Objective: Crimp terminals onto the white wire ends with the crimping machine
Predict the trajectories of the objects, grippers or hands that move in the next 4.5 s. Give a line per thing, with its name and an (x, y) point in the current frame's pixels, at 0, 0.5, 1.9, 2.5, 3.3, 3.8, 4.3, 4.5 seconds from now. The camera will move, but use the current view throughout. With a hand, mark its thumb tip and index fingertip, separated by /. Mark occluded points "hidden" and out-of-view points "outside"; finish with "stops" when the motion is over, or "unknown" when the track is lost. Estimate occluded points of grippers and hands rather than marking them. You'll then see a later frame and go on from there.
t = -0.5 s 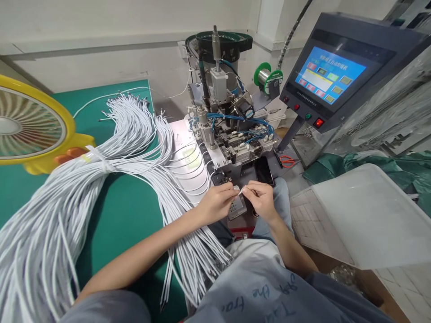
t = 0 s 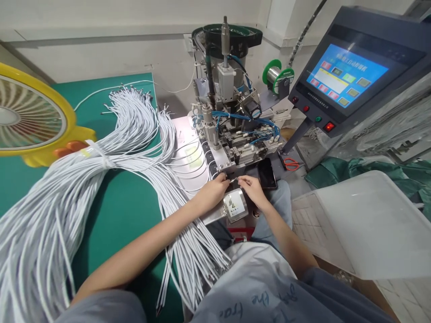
white cable: (233, 181) (229, 179) (210, 183) stops
white cable: hidden hidden (210, 238) (235, 233) (249, 204) (246, 203) (245, 199) (245, 199)
left hand: (225, 185)/(227, 188) (221, 187)/(232, 181) (212, 182)/(213, 183) (254, 217)/(259, 210) (249, 205)/(251, 206) (243, 202)/(250, 206) (237, 199)/(245, 201) (244, 201)/(245, 206)
right hand: (239, 180)/(236, 180) (234, 179)/(234, 183) (214, 239)/(212, 241) (237, 224)/(230, 223) (251, 198)/(247, 199) (250, 196)/(249, 203) (249, 193)/(253, 206) (248, 191)/(246, 202)

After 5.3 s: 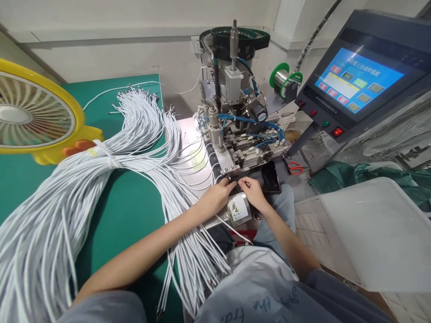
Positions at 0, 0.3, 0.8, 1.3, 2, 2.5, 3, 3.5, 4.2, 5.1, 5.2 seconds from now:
white cable: (234, 184) (235, 184) (233, 183) (225, 187) (215, 187) (215, 187) (215, 187) (215, 187) hidden hidden hidden
white cable: (237, 232) (237, 232) (237, 232) (237, 232) (251, 221) (252, 202) (251, 202) (250, 198) (235, 185) stops
left hand: (226, 190)/(234, 185) (224, 191)/(235, 184) (223, 192)/(234, 186) (217, 191)/(219, 196) (260, 230)/(263, 220) (251, 207)/(254, 213) (248, 206)/(254, 209) (239, 202)/(245, 202) (224, 190)/(228, 193) (227, 190)/(231, 188) (226, 190)/(227, 192)
right hand: (239, 181)/(236, 185) (239, 181)/(237, 185) (238, 180)/(237, 183) (244, 179)/(244, 185) (248, 227)/(247, 234) (257, 205)/(252, 205) (255, 202)/(252, 210) (253, 199)/(256, 211) (239, 182)/(238, 184) (236, 180)/(238, 184) (236, 180)/(239, 186)

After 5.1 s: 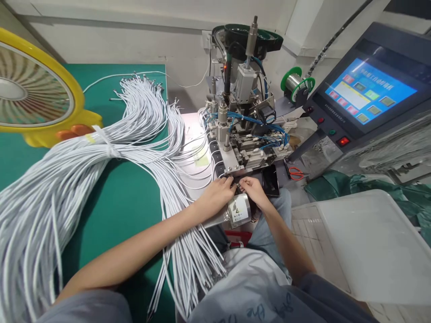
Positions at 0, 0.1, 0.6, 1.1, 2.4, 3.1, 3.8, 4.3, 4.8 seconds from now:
white cable: (236, 184) (236, 186) (226, 186) (215, 183) (215, 183) hidden hidden hidden hidden
white cable: hidden hidden hidden (220, 235) (253, 199) (250, 198) (242, 185) stops
left hand: (229, 190)/(232, 188) (228, 190)/(228, 192) (216, 189)/(217, 194) (241, 199)/(237, 201) (242, 200)/(253, 201) (237, 197)/(244, 199) (236, 188)/(240, 188) (240, 191)/(245, 193) (234, 188)/(237, 190)
right hand: (238, 181)/(240, 185) (238, 181)/(241, 187) (250, 184)/(248, 190) (227, 237)/(222, 240) (255, 195)/(251, 201) (252, 194)/(261, 207) (246, 186)/(243, 184) (246, 185)/(243, 191) (245, 186)/(249, 197)

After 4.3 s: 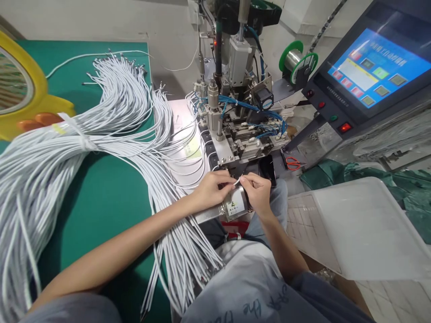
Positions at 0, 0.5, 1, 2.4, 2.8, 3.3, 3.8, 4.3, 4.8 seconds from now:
white cable: (237, 181) (234, 180) (232, 175) (230, 174) (226, 176) (220, 180) (216, 181) (210, 179) (210, 179)
white cable: hidden hidden hidden hidden hidden hidden (206, 234) (255, 216) (254, 201)
left hand: (235, 184)/(240, 186) (228, 182)/(231, 183) (221, 180)/(225, 181) (222, 184)/(231, 179) (211, 184)/(213, 190) (210, 184)/(211, 190) (222, 183)/(221, 187) (254, 221)/(258, 190) (254, 208)/(254, 209)
right hand: (241, 178)/(238, 184) (240, 179)/(244, 190) (239, 175)/(235, 176) (234, 174)/(235, 177) (232, 173)/(236, 180) (244, 171)/(245, 178) (202, 237)/(200, 243) (251, 217)/(254, 218) (263, 200)/(255, 200)

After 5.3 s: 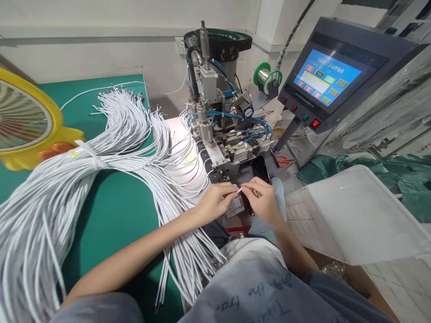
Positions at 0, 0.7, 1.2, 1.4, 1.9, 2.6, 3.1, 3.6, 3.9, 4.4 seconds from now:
white cable: (239, 190) (234, 185) (234, 186) (233, 183) (232, 181) (226, 177) stops
left hand: (237, 192)/(244, 196) (229, 189)/(234, 189) (233, 188)/(237, 192) (233, 186)/(234, 195) (230, 185)/(233, 191) (220, 183)/(222, 186) (218, 183)/(226, 180) stops
right hand: (243, 188)/(238, 190) (238, 184)/(235, 195) (237, 181)/(235, 192) (237, 180)/(233, 176) (237, 178)/(234, 181) (230, 177)/(229, 180) stops

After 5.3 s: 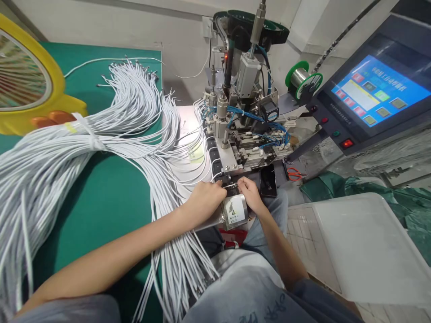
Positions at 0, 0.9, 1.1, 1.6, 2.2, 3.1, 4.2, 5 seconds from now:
white cable: (228, 187) (212, 185) (212, 185) (212, 185) (212, 185) hidden hidden hidden
white cable: hidden (222, 238) (255, 224) (257, 217) (254, 210) (250, 205) (236, 184) (235, 185)
left hand: (213, 194)/(214, 200) (247, 210)/(245, 210) (257, 232)/(258, 214) (259, 224)/(260, 225) (245, 212)/(257, 215) (242, 207)/(248, 208) (225, 190)/(229, 192) (223, 190)/(233, 185)
right hand: (238, 180)/(239, 187) (227, 242)/(222, 247) (252, 224)/(253, 225) (261, 217)/(258, 217) (258, 210)/(252, 216) (255, 202)/(255, 217) (243, 186)/(239, 185) (238, 184)/(237, 187)

